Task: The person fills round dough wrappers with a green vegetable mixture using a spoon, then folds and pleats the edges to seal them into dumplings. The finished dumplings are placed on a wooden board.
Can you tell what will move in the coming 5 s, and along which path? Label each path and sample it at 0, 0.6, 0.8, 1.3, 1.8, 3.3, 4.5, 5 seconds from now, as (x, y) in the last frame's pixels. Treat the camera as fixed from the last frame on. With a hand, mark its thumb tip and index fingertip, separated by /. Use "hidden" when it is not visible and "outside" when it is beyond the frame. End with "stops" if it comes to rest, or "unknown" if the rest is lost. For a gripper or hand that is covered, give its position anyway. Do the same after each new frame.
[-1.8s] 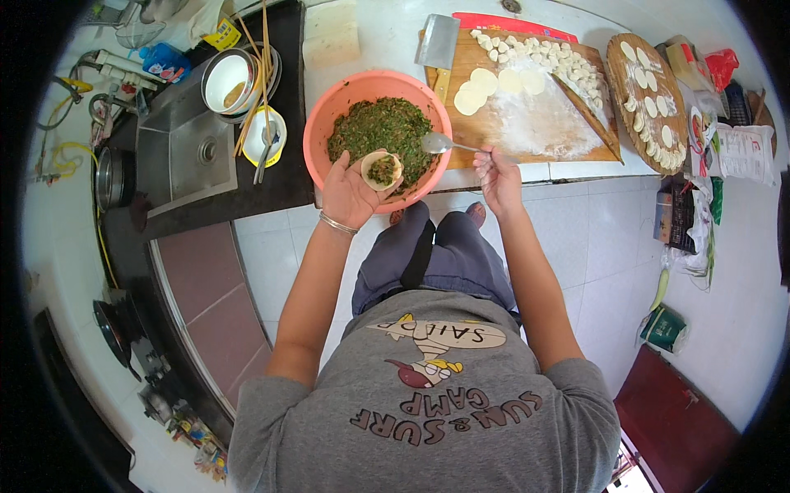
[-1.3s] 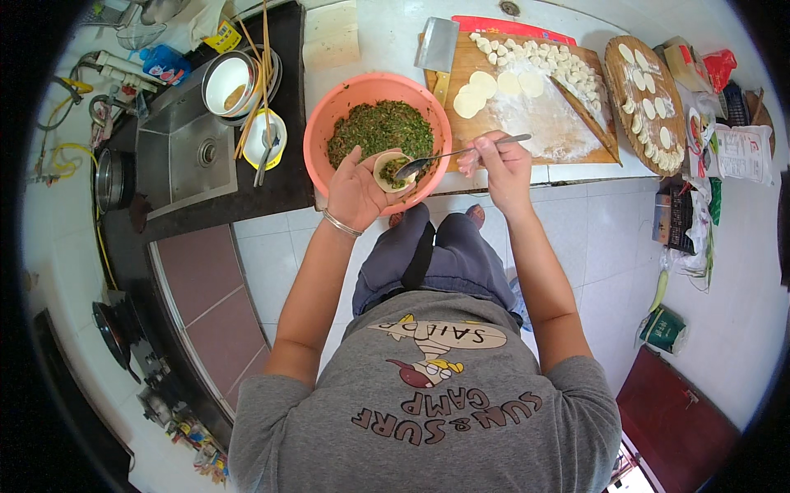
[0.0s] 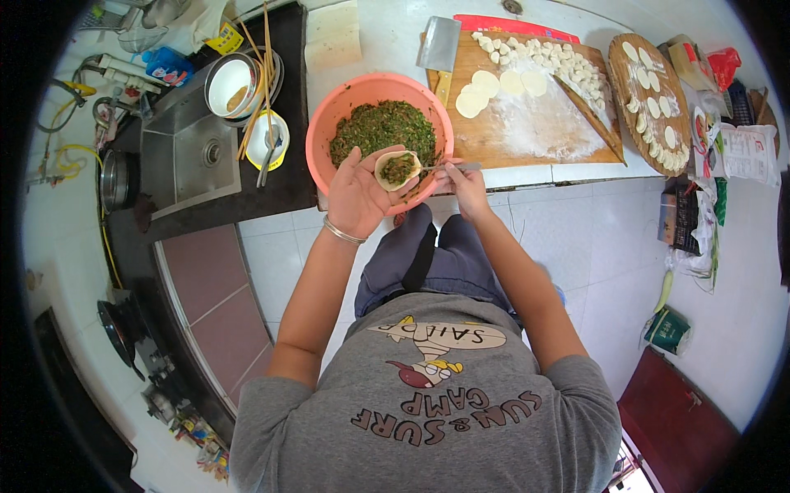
metal spoon: (438, 168) (417, 164) (410, 162) stops
dumpling wrapper with green filling: (397, 170) (505, 176) (553, 181) (630, 194) (637, 192) (647, 186) (644, 196) (640, 196)
left hand: (355, 147)/(401, 148) (471, 133)/(516, 153) (529, 137)/(563, 163) (632, 177)/(636, 182) (639, 179)/(641, 184) (648, 158)/(651, 174) (649, 177)/(646, 188) (642, 179)/(647, 189)
right hand: (449, 162)/(442, 165) (524, 204)/(528, 194) (564, 210)/(571, 201) (635, 209)/(644, 202) (645, 206)/(653, 201) (652, 203)/(658, 199) (653, 208)/(660, 202) (649, 209)/(654, 205)

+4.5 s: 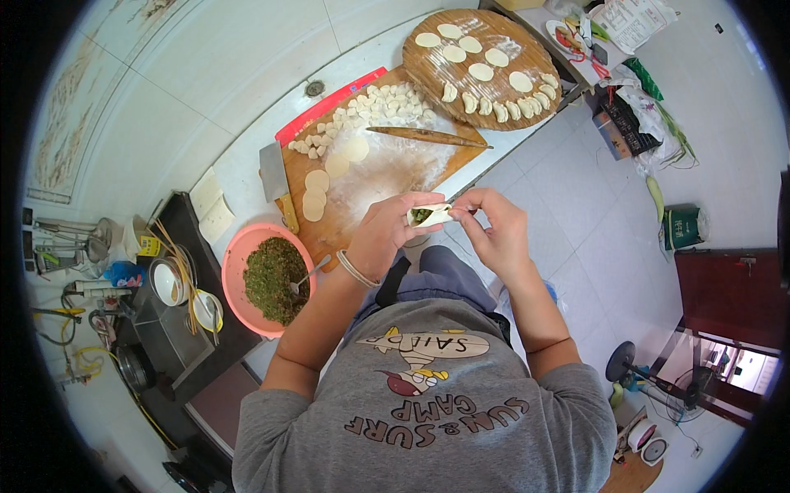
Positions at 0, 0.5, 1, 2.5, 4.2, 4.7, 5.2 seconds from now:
dumpling wrapper with green filling: (430, 214) (429, 216) (433, 220) (445, 217) (445, 237) (446, 238) (444, 221)
left hand: (411, 198)/(438, 198) (415, 202)/(441, 198) (422, 205)/(443, 200) (412, 191)/(459, 191) (426, 201)/(463, 216) (416, 192)/(465, 215) (405, 180)/(461, 195)
right hand: (456, 214)/(458, 202) (455, 217)/(455, 209) (456, 218)/(456, 209) (457, 217)/(456, 207) (453, 225)/(450, 218) (451, 230)/(446, 220) (449, 208)/(446, 197)

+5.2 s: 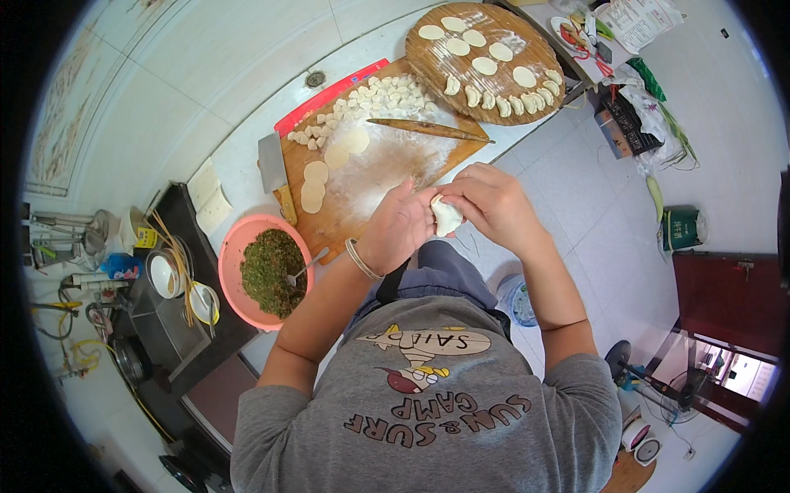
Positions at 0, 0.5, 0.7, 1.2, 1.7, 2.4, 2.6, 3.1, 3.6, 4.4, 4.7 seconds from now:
dumpling wrapper with green filling: (446, 216) (421, 181) (423, 181) (430, 182) (424, 184) (427, 189) (432, 192) (434, 196) (435, 200) (440, 207) (444, 210)
left hand: (407, 173)/(463, 189) (369, 158)/(432, 153) (371, 157)/(435, 152) (372, 162)/(438, 154) (370, 163)/(432, 157) (373, 162)/(440, 161) (379, 164)/(446, 165) (382, 164)/(451, 171) (393, 167)/(452, 177) (406, 169)/(459, 185) (412, 173)/(463, 188)
right hand: (452, 202)/(449, 191) (457, 208)/(449, 195) (450, 213)/(448, 201) (450, 203)/(455, 193) (457, 204)/(452, 196) (464, 201)/(457, 192) (459, 203)/(458, 195) (467, 206)/(462, 200) (470, 204)/(465, 193) (468, 206)/(463, 195) (463, 213)/(455, 199)

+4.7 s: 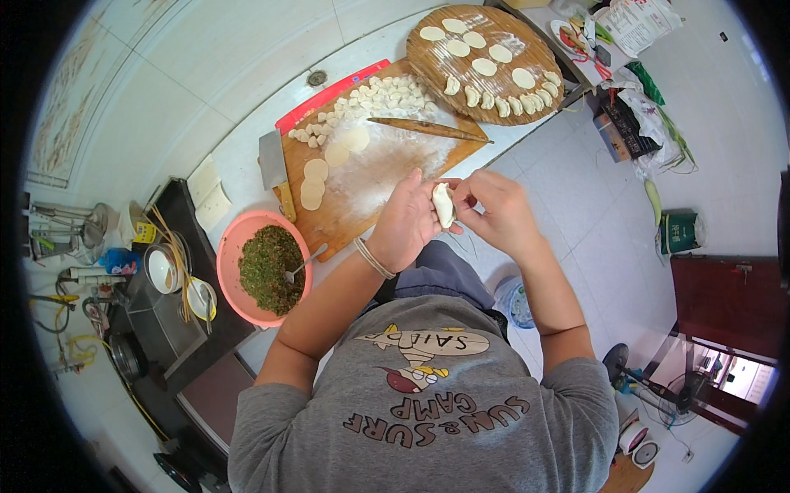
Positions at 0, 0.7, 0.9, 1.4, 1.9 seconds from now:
dumpling wrapper with green filling: (443, 205) (442, 213) (438, 213) (438, 212) (420, 218)
left hand: (412, 167)/(462, 183) (423, 169)/(467, 196) (424, 167)/(465, 196) (425, 162)/(466, 202) (410, 163)/(450, 211)
right hand: (462, 208)/(454, 193) (458, 208)/(455, 197) (460, 208)/(455, 196) (458, 200)/(456, 195) (444, 206)/(433, 197)

